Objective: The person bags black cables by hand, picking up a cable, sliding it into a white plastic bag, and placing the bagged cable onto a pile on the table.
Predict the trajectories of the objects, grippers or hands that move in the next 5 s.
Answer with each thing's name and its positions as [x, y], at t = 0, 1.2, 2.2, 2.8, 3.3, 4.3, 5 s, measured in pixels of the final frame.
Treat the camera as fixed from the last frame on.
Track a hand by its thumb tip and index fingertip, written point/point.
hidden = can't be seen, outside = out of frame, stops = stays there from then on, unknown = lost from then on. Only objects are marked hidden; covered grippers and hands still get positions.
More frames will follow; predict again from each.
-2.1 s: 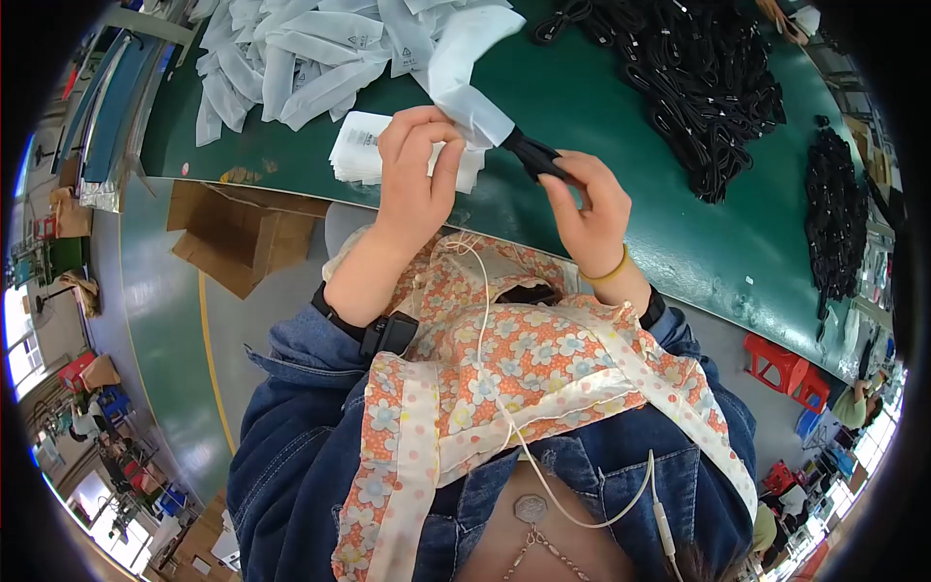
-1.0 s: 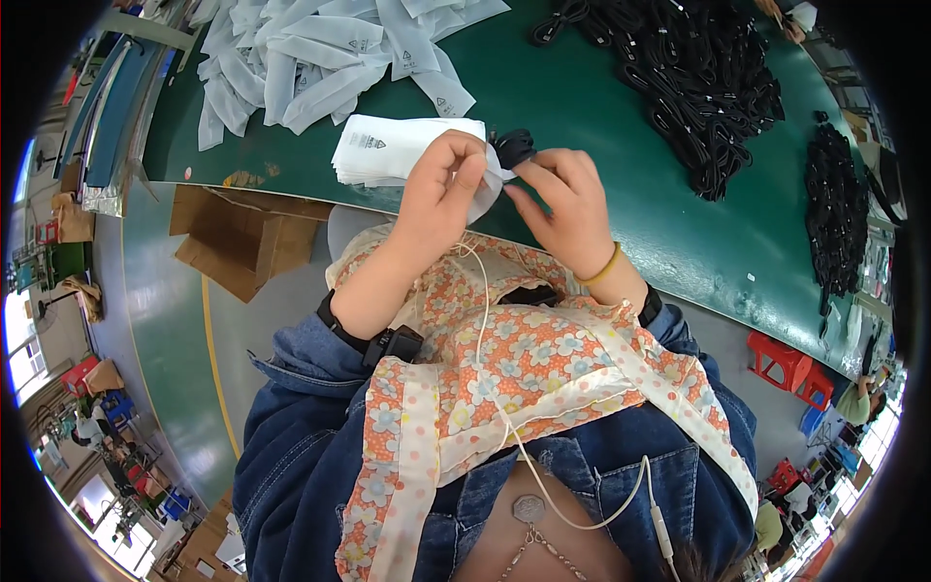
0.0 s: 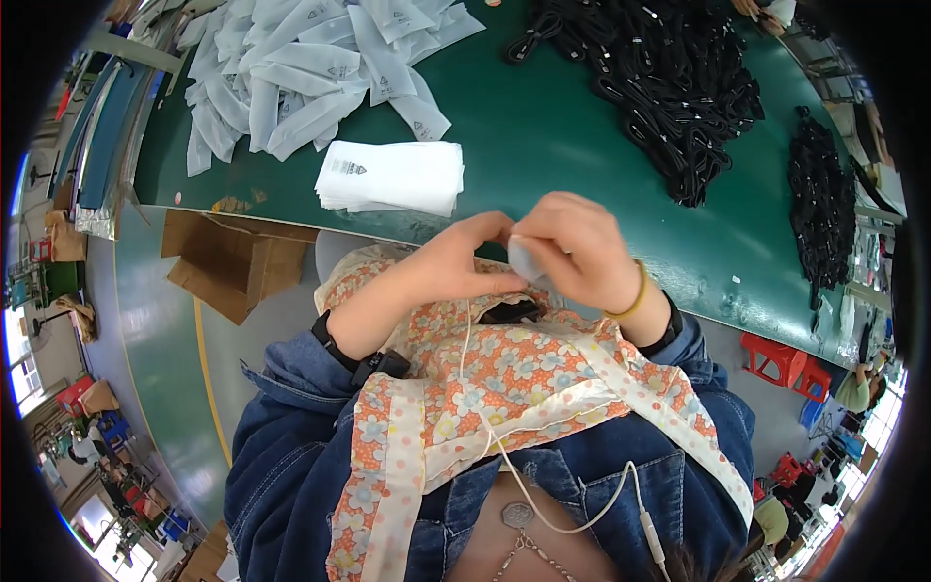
coiled black cable: hidden [525, 193] [533, 199] [539, 195] [480, 203] [494, 204] [505, 224]
white plastic bag: [391, 175] [391, 175] [391, 175] [386, 173] [383, 169] [379, 175] [361, 200]
left hand: [523, 293]/[524, 236] [436, 194]/[432, 183] [443, 194]/[437, 188] [437, 185]/[431, 184] [440, 200]/[434, 196] [459, 196]/[453, 191] [492, 227]/[487, 219]
right hand: [526, 240]/[519, 233] [539, 210]/[543, 193] [551, 200]/[556, 175] [547, 220]/[551, 185] [498, 231]/[493, 207] [512, 226]/[506, 198] [501, 235]/[505, 208]

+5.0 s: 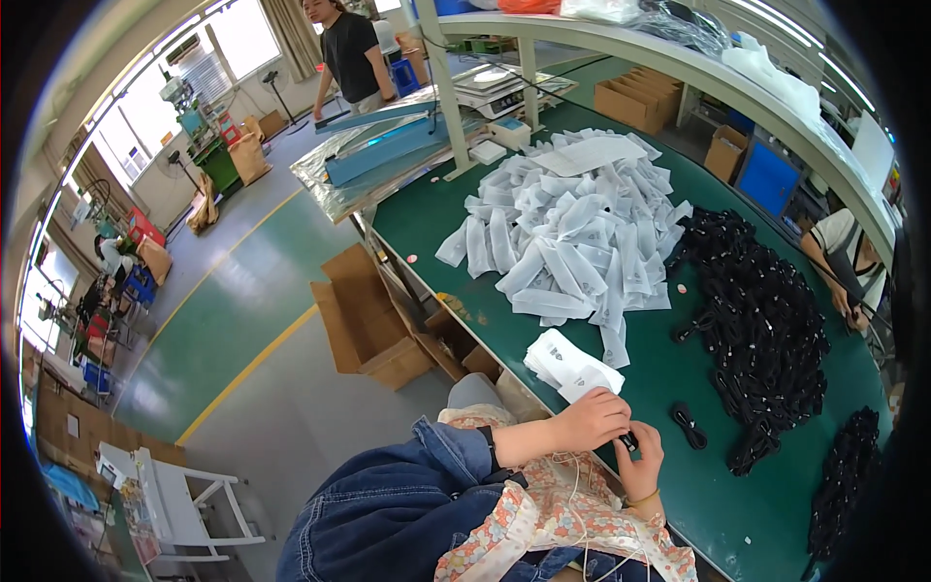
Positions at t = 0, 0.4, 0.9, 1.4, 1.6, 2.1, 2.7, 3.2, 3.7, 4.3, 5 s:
coiled black cable: [626, 436] [634, 430] [633, 425] [622, 421] [612, 422] hidden hidden hidden hidden hidden hidden
white plastic bag: [577, 371] [586, 402] [608, 428] [599, 434] [593, 434] [597, 436] [597, 426] [598, 457] [624, 443] [638, 439] [635, 418]
left hand: [621, 432]/[622, 426] [622, 427]/[620, 423] [617, 415]/[617, 412] [611, 409]/[610, 409] [607, 409]/[604, 409] [606, 408]/[604, 409] [611, 414]/[611, 402] [604, 441]/[608, 434] [648, 415]/[647, 417] [668, 411]/[669, 424] [666, 395]/[666, 402]
right hand: [618, 443]/[631, 427] [623, 439]/[637, 419] [630, 437]/[640, 421] [630, 435]/[632, 434] [627, 435]/[628, 436] [631, 433]/[631, 433] [636, 424]/[634, 421] [634, 441]/[636, 440] [670, 482]/[674, 486] [668, 475]/[676, 477] [672, 471]/[679, 472]

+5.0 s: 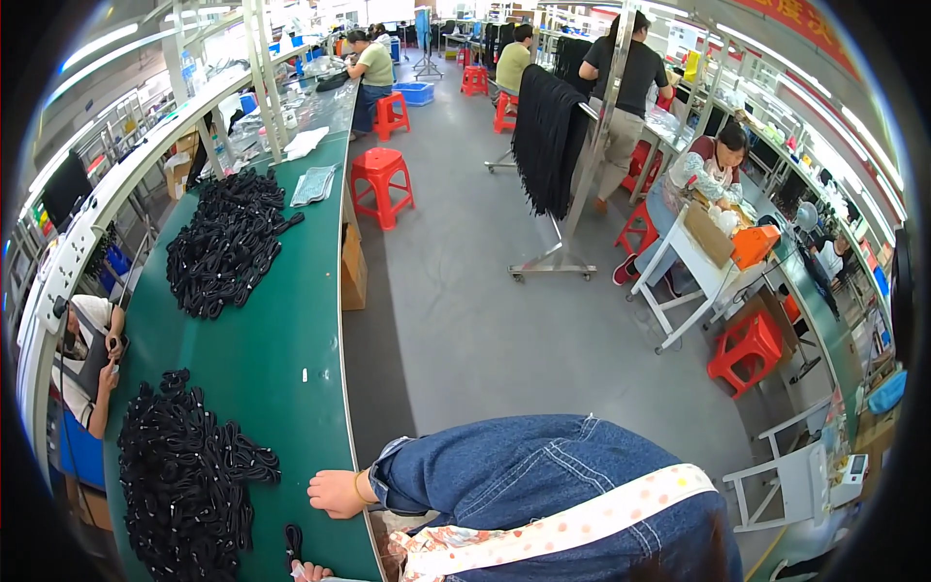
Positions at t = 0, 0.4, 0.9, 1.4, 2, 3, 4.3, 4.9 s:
white plastic bag: [337, 579] outside outside outside outside outside stops
coiled black cable: [294, 547] [294, 547] [294, 547] [294, 547] [294, 547] [294, 547] [304, 553] outside
left hand: [299, 573]/[302, 560] [298, 567]/[307, 556] [298, 572]/[301, 561] [293, 577]/[297, 571] outside outside outside outside
right hand: [331, 511]/[325, 505] [333, 514]/[327, 506] [330, 516]/[325, 510] [330, 514]/[327, 508] [327, 489]/[329, 484] [328, 484]/[330, 482] [314, 531]/[296, 538] [332, 559]/[313, 564]

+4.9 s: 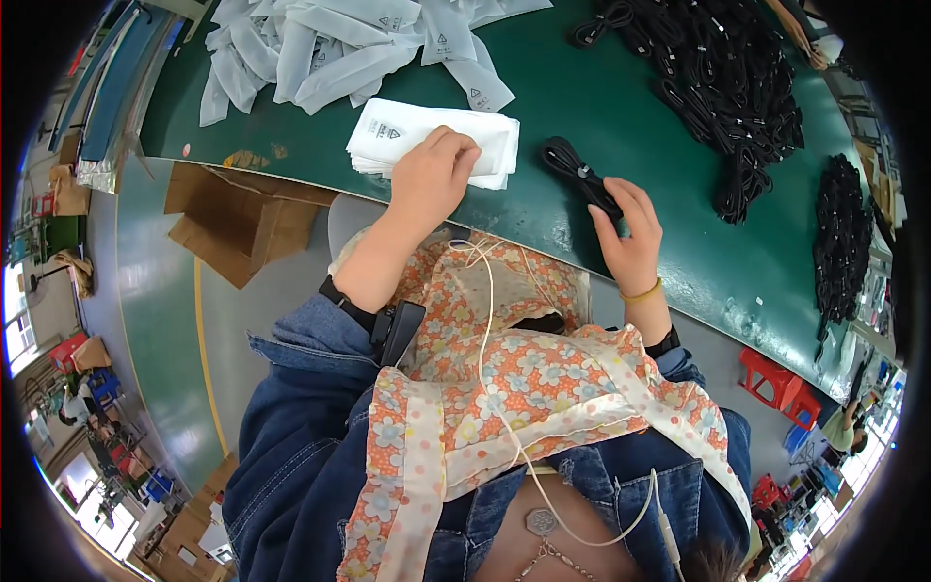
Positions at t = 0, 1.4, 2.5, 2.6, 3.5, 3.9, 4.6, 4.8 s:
coiled black cable: [582, 178] [547, 154] hidden hidden hidden hidden hidden hidden
white plastic bag: [435, 141] [527, 195] hidden hidden hidden hidden hidden hidden
bunch of coiled black cables: hidden hidden [667, 31] [665, 26] [644, 151] stops
coiled black cable: hidden hidden hidden hidden [606, 188] [591, 201] [539, 179] [525, 179]
left hand: [475, 155]/[468, 154] [519, 153]/[515, 155] [442, 200]/[432, 178] [443, 203]/[432, 181] [452, 162]/[449, 153] [481, 155]/[474, 150] [477, 154]/[471, 151] [472, 152]/[468, 147]
right hand: [596, 208]/[607, 182] [573, 198]/[608, 157] [628, 39]/[658, 14] [627, 21]/outside [588, 217]/[613, 183] [590, 223]/[604, 199] [557, 206]/[562, 179] [545, 203]/[545, 175]

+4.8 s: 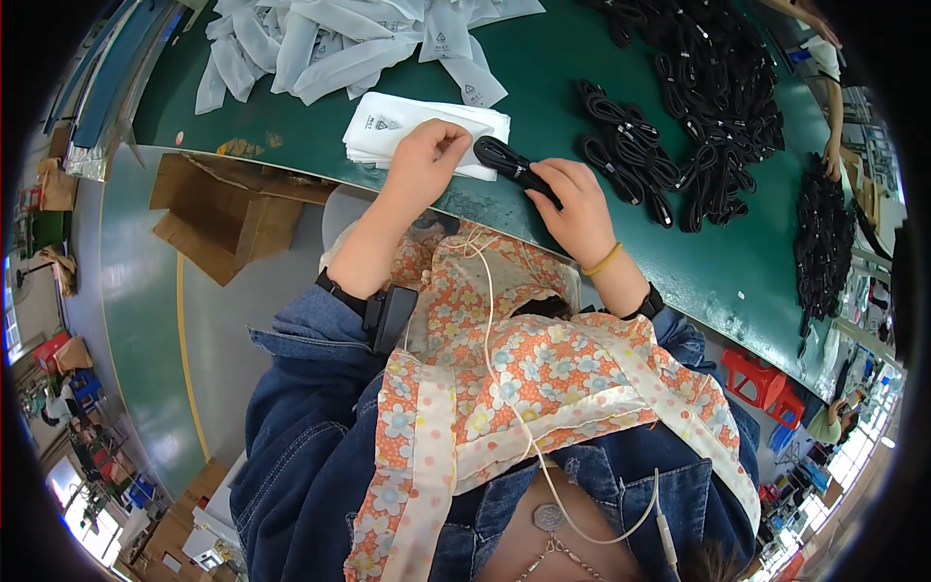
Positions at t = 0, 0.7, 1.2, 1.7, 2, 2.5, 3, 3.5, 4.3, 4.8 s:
coiled black cable: [516, 170] [531, 163] [550, 178] [531, 189] [508, 181] hidden hidden hidden hidden hidden
white plastic bag: [428, 134] [443, 106] [558, 177] [560, 204] [526, 199] [470, 162] hidden hidden hidden hidden
left hand: [465, 144]/[461, 140] [492, 162]/[489, 153] [535, 156]/[532, 154] [526, 139]/[531, 143] [476, 132]/[488, 137] [412, 148]/[419, 145] [406, 162]/[412, 160] [422, 175]/[427, 176] [382, 259]/[367, 243] [340, 284]/[332, 277]
right hand: [535, 194]/[536, 167] [534, 192]/[540, 161] [542, 202]/[562, 151] [529, 197]/[526, 167] [537, 199]/[535, 179] [508, 77]/[513, 77] [612, 86]/[616, 60] [587, 156]/[595, 124] [574, 148]/[586, 115] [582, 149]/[589, 123]

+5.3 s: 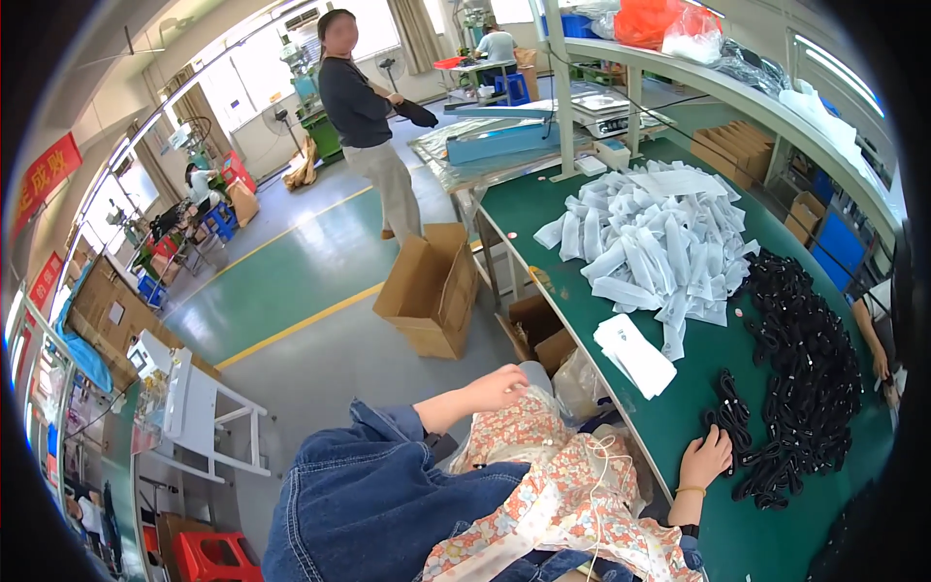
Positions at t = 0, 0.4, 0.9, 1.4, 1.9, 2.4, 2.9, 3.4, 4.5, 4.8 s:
coiled black cable: [716, 432] [716, 432] [716, 432] [716, 432] [716, 432] [706, 432] [684, 432] [680, 402] [671, 396] [665, 398]
left hand: [524, 388]/[527, 381] [595, 393]/[604, 385] [311, 360]/[283, 225] [362, 147]/[302, 70] [514, 169]/[484, 104] [632, 365]/[637, 360] [643, 382]/[644, 378] stops
right hand: [705, 441]/[717, 427] [704, 450]/[718, 435] [698, 449]/[712, 432] [702, 449]/[713, 431] [703, 453]/[717, 435] [702, 458]/[719, 440] [677, 461]/[689, 442] [675, 441]/[686, 421] [663, 433]/[673, 411] [663, 431]/[674, 410]

